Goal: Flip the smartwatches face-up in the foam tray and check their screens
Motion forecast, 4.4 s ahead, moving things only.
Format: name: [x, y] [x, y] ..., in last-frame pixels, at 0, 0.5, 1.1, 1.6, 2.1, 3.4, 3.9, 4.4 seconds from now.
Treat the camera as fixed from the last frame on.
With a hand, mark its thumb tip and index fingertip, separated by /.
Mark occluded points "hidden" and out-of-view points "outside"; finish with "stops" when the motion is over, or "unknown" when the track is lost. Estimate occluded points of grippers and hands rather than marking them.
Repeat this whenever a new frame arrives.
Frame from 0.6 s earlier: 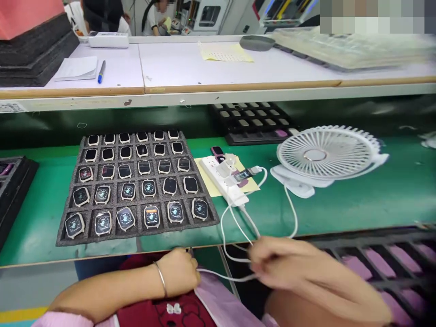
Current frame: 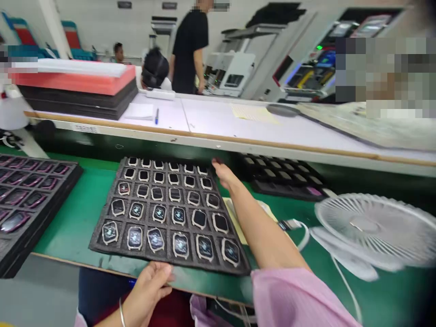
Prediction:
black foam tray of smartwatches: [170, 211] [159, 201] [145, 209] [146, 214] [167, 238] hidden [165, 233] [171, 238]
silver smartwatch: [231, 252] [231, 252] [231, 252] [231, 252] [231, 252] [231, 252] [231, 252] [131, 176]
silver smartwatch: [205, 248] [205, 248] [205, 248] [205, 248] [205, 248] [205, 248] [205, 248] [146, 178]
left hand: [168, 265]/[171, 270] [94, 205]/[109, 209] [97, 262]/[87, 252] [78, 200]/[87, 193] [98, 196]/[104, 190] unknown
right hand: [211, 162]/[209, 161] [204, 190]/[207, 201] [188, 148]/[179, 157] [213, 192]/[218, 205] [254, 235]/[230, 222] [253, 199]/[245, 196] [310, 213]/[294, 201] [152, 179]/[151, 178]

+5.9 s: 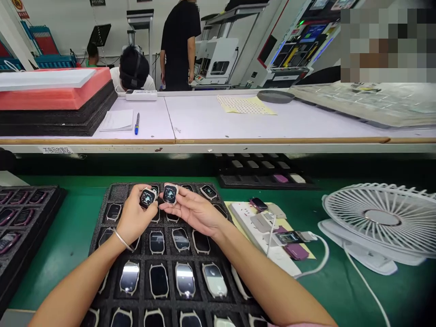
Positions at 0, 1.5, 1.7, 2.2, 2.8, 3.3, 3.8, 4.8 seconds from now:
silver smartwatch: [147, 197] [148, 202] [148, 201] [148, 201] [148, 201] [147, 199] [153, 195] [157, 200]
silver smartwatch: [170, 193] [167, 204] [167, 205] [166, 204] [166, 205] [166, 202] [172, 195] [174, 198]
left hand: [154, 202]/[150, 190] [160, 204]/[154, 193] [160, 203]/[155, 193] [158, 202]/[154, 192] [159, 203]/[155, 192] [160, 200]/[153, 191] [158, 194]/[154, 184] [161, 203]/[159, 189]
right hand: [175, 197]/[166, 188] [175, 206]/[163, 193] [175, 206]/[163, 193] [175, 206]/[162, 192] [174, 206]/[162, 193] [174, 204]/[162, 193] [174, 196]/[170, 185] [172, 203]/[170, 189]

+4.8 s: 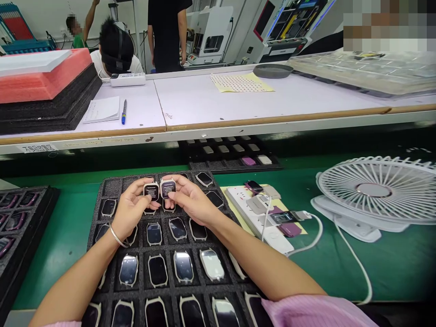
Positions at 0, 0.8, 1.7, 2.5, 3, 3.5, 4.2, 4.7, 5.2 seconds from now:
silver smartwatch: [151, 192] [151, 191] [153, 195] [152, 191] [155, 210] hidden [142, 178] [148, 179] [148, 181]
silver smartwatch: [168, 189] [168, 188] [170, 192] [169, 189] [219, 286] outside [166, 176] [169, 181] [169, 180]
right hand: [165, 195]/[162, 180] [166, 200]/[163, 178] [166, 195]/[164, 183] [168, 197]/[163, 180] [213, 326]/[192, 265] unknown

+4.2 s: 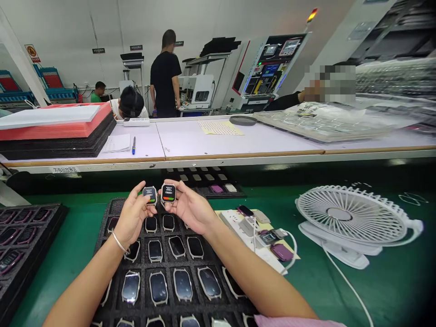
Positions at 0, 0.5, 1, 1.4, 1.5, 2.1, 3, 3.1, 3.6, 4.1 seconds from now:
silver smartwatch: [149, 194] [154, 195] [154, 197] [154, 197] [155, 197] [154, 197] [155, 199] [157, 197] [160, 202] [157, 202]
silver smartwatch: [168, 193] [170, 197] stops
left hand: [152, 193]/[146, 182] [155, 197]/[152, 184] [160, 204]/[153, 186] [161, 205]/[154, 185] [161, 206]/[155, 184] [161, 205]/[153, 185] [161, 205]/[154, 187] [161, 206]/[156, 185] [159, 205]/[159, 191] [158, 206]/[158, 190]
right hand: [177, 178]/[165, 181] [173, 195]/[167, 188] [172, 204]/[167, 188] [172, 204]/[168, 188] [172, 204]/[167, 188] [171, 206]/[166, 187] [171, 205]/[166, 187] [172, 206]/[168, 186] [172, 202]/[170, 191] [169, 203]/[168, 190]

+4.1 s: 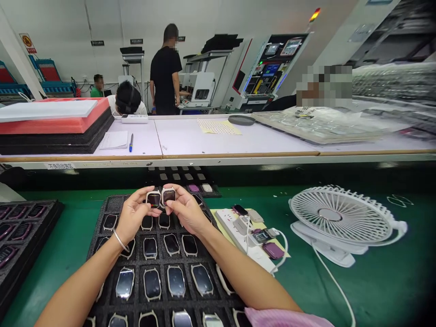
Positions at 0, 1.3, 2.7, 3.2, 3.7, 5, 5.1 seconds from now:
silver smartwatch: [153, 200] [140, 110] [128, 183] hidden hidden hidden [114, 203]
silver smartwatch: [168, 197] [168, 107] [192, 179] [177, 182] [167, 184] hidden hidden
left hand: [154, 205]/[154, 188] [154, 124]/[139, 84] [129, 183]/[129, 159] unknown
right hand: [165, 202]/[164, 188] [169, 127]/[162, 87] [216, 170]/[188, 159] unknown

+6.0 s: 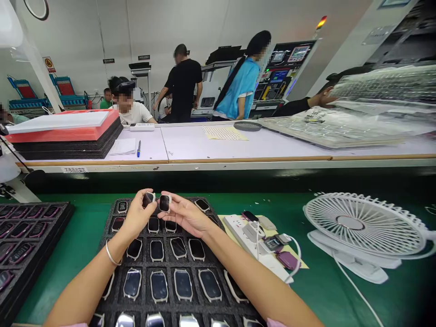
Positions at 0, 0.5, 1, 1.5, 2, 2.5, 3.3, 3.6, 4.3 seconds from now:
right hand: [168, 204]/[161, 194] [173, 211]/[163, 199] [176, 210]/[164, 198] [177, 210]/[164, 198] [177, 210]/[164, 199] [177, 211]/[164, 199] [177, 211]/[163, 200] [177, 211]/[164, 200] [175, 199]/[165, 192]

